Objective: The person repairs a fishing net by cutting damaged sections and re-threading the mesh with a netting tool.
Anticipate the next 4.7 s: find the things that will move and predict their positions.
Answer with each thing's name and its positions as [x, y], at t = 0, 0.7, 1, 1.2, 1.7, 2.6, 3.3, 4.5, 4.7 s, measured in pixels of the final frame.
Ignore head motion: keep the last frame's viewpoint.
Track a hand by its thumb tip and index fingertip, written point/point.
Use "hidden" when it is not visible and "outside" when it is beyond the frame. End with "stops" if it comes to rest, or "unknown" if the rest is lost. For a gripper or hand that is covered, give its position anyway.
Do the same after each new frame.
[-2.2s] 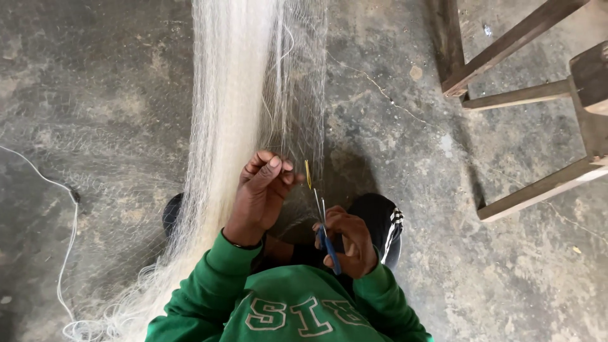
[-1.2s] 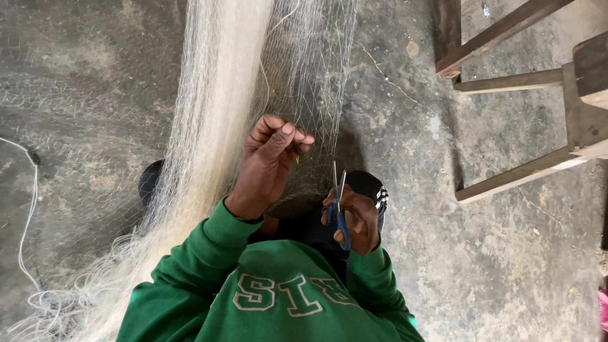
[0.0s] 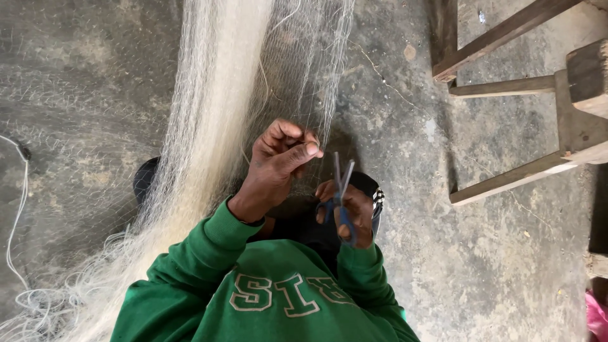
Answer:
blue-handled scissors: [340, 199] [327, 150] [328, 144] [330, 154] stops
yellow netting needle: [308, 149] [308, 149] hidden hidden hidden [354, 137] [333, 145] [353, 145] [363, 144]
white fishing net: [222, 123] [233, 114] [235, 110] [238, 105] [243, 106] [270, 125] [251, 130] [229, 134] [226, 134]
left hand: [313, 146]/[298, 135] [292, 139]/[272, 123] [309, 137]/[292, 122] [310, 135]/[295, 121] [307, 142]/[293, 124] [332, 156]/[316, 136] [329, 151]/[316, 140] [317, 148]/[302, 134] [312, 143]/[300, 131]
right hand: [344, 231]/[338, 193] [324, 154]/[332, 149] [324, 162]/[328, 157] [299, 148]/[298, 145] [319, 151]/[319, 148] [349, 158]/[358, 136] [340, 161]/[356, 121] [364, 159]/[348, 163] [372, 157]/[355, 162]

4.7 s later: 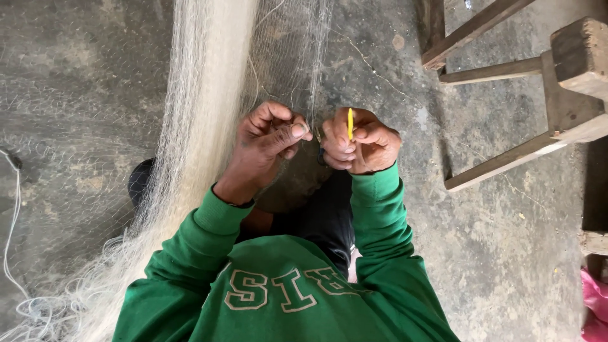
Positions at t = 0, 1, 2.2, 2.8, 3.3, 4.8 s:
yellow netting needle: [351, 125] [414, 105] [421, 106] [324, 127] [308, 127] [338, 163]
left hand: [301, 128]/[288, 117] [295, 125]/[288, 119] [297, 127]/[285, 120] [298, 132]/[280, 137] [301, 134]/[281, 142] [297, 131]/[273, 136]
right hand: [360, 137]/[344, 144] [427, 101]/[409, 103] [435, 101]/[418, 101] [333, 129]/[328, 123] [313, 127]/[314, 114] [340, 174]/[329, 164]

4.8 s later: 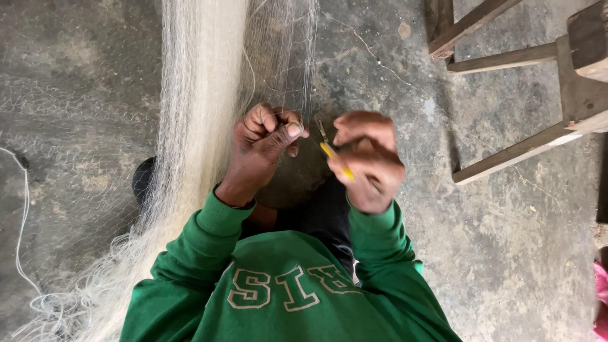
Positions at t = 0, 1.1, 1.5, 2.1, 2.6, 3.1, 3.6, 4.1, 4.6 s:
yellow netting needle: [337, 161] [311, 132] [302, 142] [317, 129] [316, 167] [281, 310] [257, 292] [316, 140] [293, 157]
left hand: [296, 127]/[272, 134] [299, 138]/[276, 144] [298, 133]/[277, 139] [291, 127]/[265, 137] [293, 127]/[268, 138] [298, 129]/[272, 137] [302, 151]/[279, 148] [287, 144]/[270, 145] [293, 138]/[274, 135]
right hand: [338, 174]/[327, 163] [317, 132]/[320, 132] [302, 140]/[296, 133] [328, 125]/[323, 123] [320, 163]/[312, 152] [295, 299]/[271, 300] [291, 283]/[249, 286] [327, 140]/[319, 140] [295, 150]/[291, 149]

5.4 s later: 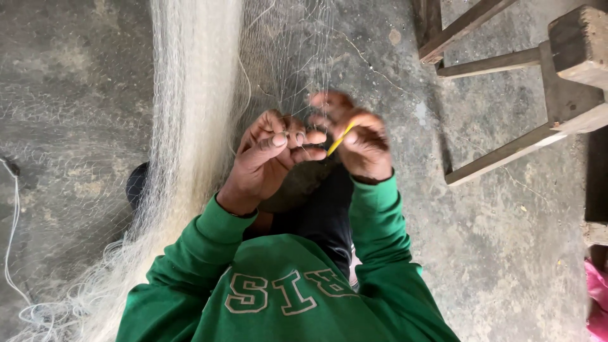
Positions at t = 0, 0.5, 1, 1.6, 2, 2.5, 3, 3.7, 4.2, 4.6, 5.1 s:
yellow netting needle: [340, 139] [361, 147] [356, 131] [332, 152] [308, 150] [295, 135] [295, 135] [389, 203] [300, 256] [315, 142] [315, 143]
left hand: [282, 139]/[281, 137] [272, 134]/[270, 141] [264, 141]/[270, 149] [278, 140]/[273, 141] [280, 149]/[275, 137] [284, 148]/[281, 143] [286, 144]/[278, 140] [295, 147]/[282, 136] [300, 149]/[282, 141] [281, 136]/[289, 143] [283, 131]/[288, 138]
right hand: [349, 139]/[336, 136] [372, 144]/[360, 144] [359, 134]/[352, 128] [327, 158]/[332, 153] [316, 153]/[312, 151] [298, 141]/[294, 127] [297, 135]/[298, 131] [398, 209]/[388, 206] [308, 240]/[299, 244] [325, 143]/[324, 146] [314, 142]/[319, 141]

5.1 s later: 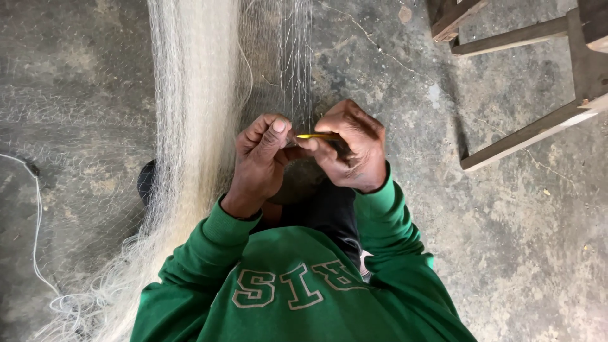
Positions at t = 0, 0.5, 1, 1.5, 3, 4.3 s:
yellow netting needle: [312, 136] [371, 162] [357, 243] [308, 273] [284, 243] [286, 165]
left hand: [280, 124]/[287, 131] [286, 127]/[288, 116] [297, 135]/[285, 119] [297, 137]/[285, 138] [290, 139]/[293, 142] [301, 163]/[281, 146]
right hand: [310, 135]/[315, 134] [369, 182]/[363, 169] [337, 227]/[343, 239] [311, 265]/[305, 258] [280, 251]/[286, 256] [292, 163]/[286, 159]

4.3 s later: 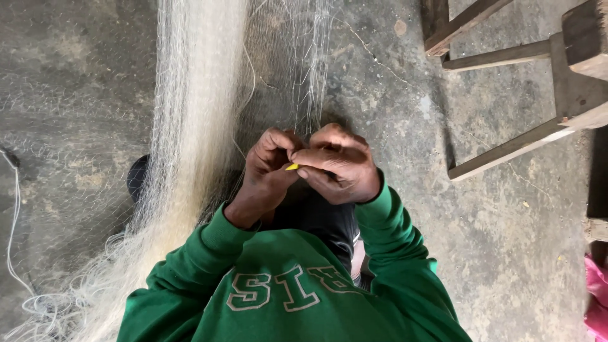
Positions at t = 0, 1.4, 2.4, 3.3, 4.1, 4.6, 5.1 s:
yellow netting needle: [294, 166] [372, 176] [374, 180] [356, 185] [349, 179] [346, 177] [357, 198]
white fishing net: [203, 123] [221, 126] [235, 125] [235, 123] [227, 128] stops
left hand: [305, 166]/[287, 148] [266, 138]/[280, 120] [284, 149]/[301, 131] [309, 155]/[299, 126] [305, 170]/[293, 157] [299, 170]/[293, 158] [304, 167]/[304, 151]
right hand: [300, 164]/[294, 160] [385, 162]/[374, 164] [384, 167]/[377, 168] [367, 173]/[356, 176] [360, 164]/[350, 167] [356, 161]/[347, 164] [369, 201]/[361, 197]

